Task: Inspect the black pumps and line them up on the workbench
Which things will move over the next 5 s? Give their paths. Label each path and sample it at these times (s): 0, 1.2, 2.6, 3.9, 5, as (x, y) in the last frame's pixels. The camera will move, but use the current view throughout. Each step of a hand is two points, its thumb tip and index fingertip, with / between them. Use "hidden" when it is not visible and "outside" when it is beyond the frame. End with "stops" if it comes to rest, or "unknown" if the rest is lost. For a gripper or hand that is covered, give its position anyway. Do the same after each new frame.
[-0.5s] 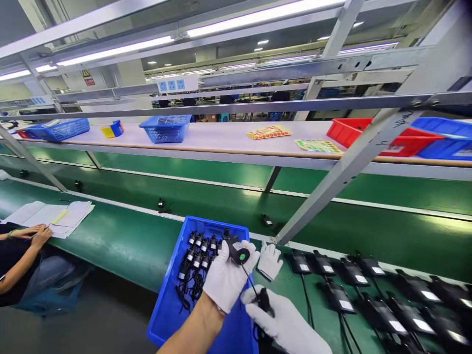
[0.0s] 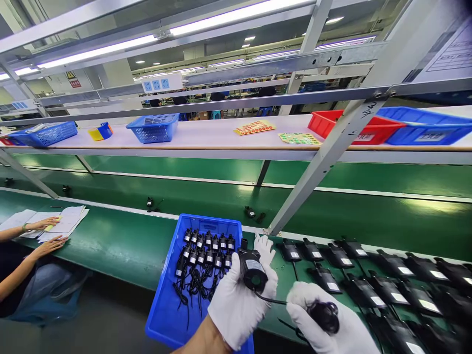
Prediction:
black pump with cable: (252, 270) (270, 289) (266, 291) (266, 284) (261, 239)
left hand: (235, 251)/(255, 255) (286, 307)/(248, 245) (281, 324)/(247, 250) (283, 315)/(252, 246) (176, 244)/(166, 237)
right hand: (279, 298)/(294, 320) (310, 291)/(291, 310) (310, 297)/(289, 313) (305, 287)/(288, 309) (281, 229)/(284, 261)

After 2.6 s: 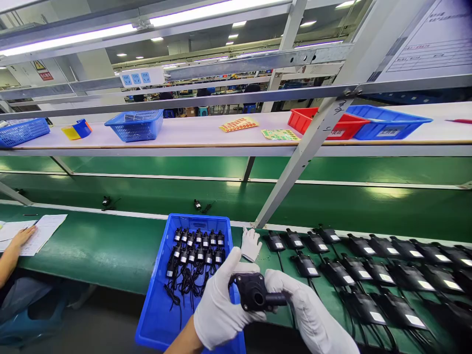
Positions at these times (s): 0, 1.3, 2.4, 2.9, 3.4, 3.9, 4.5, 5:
black pump with cable: (252, 291) (252, 283) (247, 238) (235, 189) (221, 197) (209, 205) stops
black pump with cable: (171, 268) (171, 268) (171, 268) (171, 268) (171, 268) (171, 268) (175, 258) (205, 247)
left hand: (267, 321)/(234, 249) (269, 311)/(239, 244) (165, 247)/(155, 240) (164, 250)/(164, 256) (165, 254)/(167, 258) (166, 252)/(167, 258) (171, 252)/(174, 249) (192, 238)/(206, 238)
right hand: (293, 291)/(275, 307) (289, 281)/(274, 304) (265, 225)/(269, 256) (240, 186)/(245, 202) (239, 195)/(243, 196) (192, 228)/(194, 229) (176, 257)/(174, 263) (215, 280)/(215, 291)

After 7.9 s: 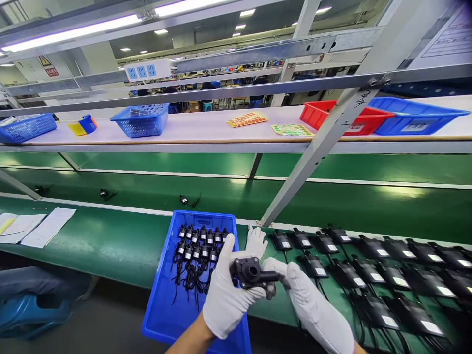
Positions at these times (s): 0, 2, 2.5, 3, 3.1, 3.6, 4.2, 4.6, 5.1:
black pump with cable: (249, 272) hidden (218, 200) stops
black pump with cable: (213, 255) (213, 255) (213, 255) (213, 255) (212, 253) (237, 253) (259, 280) stops
left hand: (270, 291)/(230, 235) (171, 243)/(172, 248) (170, 242)/(171, 247) (195, 248)/(194, 240) (209, 246)/(210, 244) (217, 238)/(243, 241) (282, 302)/(236, 235) (280, 295)/(235, 236) (281, 300)/(237, 236)

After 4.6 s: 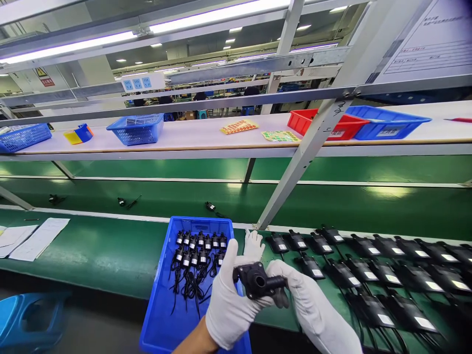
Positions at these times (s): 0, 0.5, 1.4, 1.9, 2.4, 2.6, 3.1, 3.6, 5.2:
left hand: (275, 297)/(231, 240) (277, 301)/(233, 239) (278, 306)/(237, 243) (278, 310)/(238, 246) (282, 314)/(239, 246) (283, 315)/(240, 247) (282, 314)/(241, 248) (281, 309)/(241, 245) (167, 250)/(169, 253)
right hand: (286, 269)/(278, 296) (290, 273)/(280, 301) (293, 275)/(281, 302) (299, 282)/(285, 306) (300, 283)/(284, 308) (298, 281)/(282, 306) (298, 280)/(284, 305) (296, 274)/(282, 302) unknown

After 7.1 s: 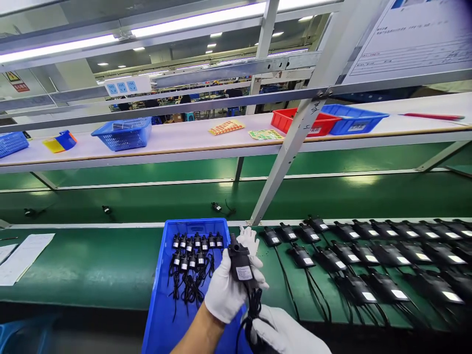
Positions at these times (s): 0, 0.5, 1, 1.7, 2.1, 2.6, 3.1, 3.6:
black pump with cable: (241, 265) (268, 290) (267, 289) (265, 286) (266, 288) (266, 289) (269, 292) (297, 259)
left hand: (227, 252)/(249, 251) (288, 305)/(240, 240) (291, 309)/(245, 239) (294, 310)/(240, 238) (294, 312)/(243, 241) (292, 308)/(243, 241) (296, 316)/(250, 243) (177, 235)/(166, 228)
right hand: (249, 320)/(246, 332) (302, 282)/(288, 300) (312, 294)/(292, 306) (311, 290)/(290, 303) (312, 289)/(290, 303) (312, 289)/(288, 304) (284, 290)/(292, 309) (328, 266)/(296, 274)

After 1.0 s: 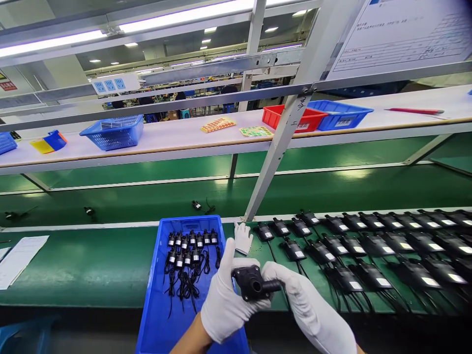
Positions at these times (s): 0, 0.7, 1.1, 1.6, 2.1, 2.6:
black pump with cable: (251, 282) (248, 280) (250, 281) (249, 282) (253, 285) (281, 253)
left hand: (273, 300)/(232, 235) (275, 300)/(228, 235) (275, 303)/(231, 237) (273, 300)/(231, 237) (277, 307)/(237, 239) (170, 234)/(160, 227)
right hand: (289, 285)/(273, 297) (288, 281)/(271, 294) (289, 280)/(272, 295) (289, 280)/(270, 295) (266, 282)/(274, 300) (308, 258)/(280, 267)

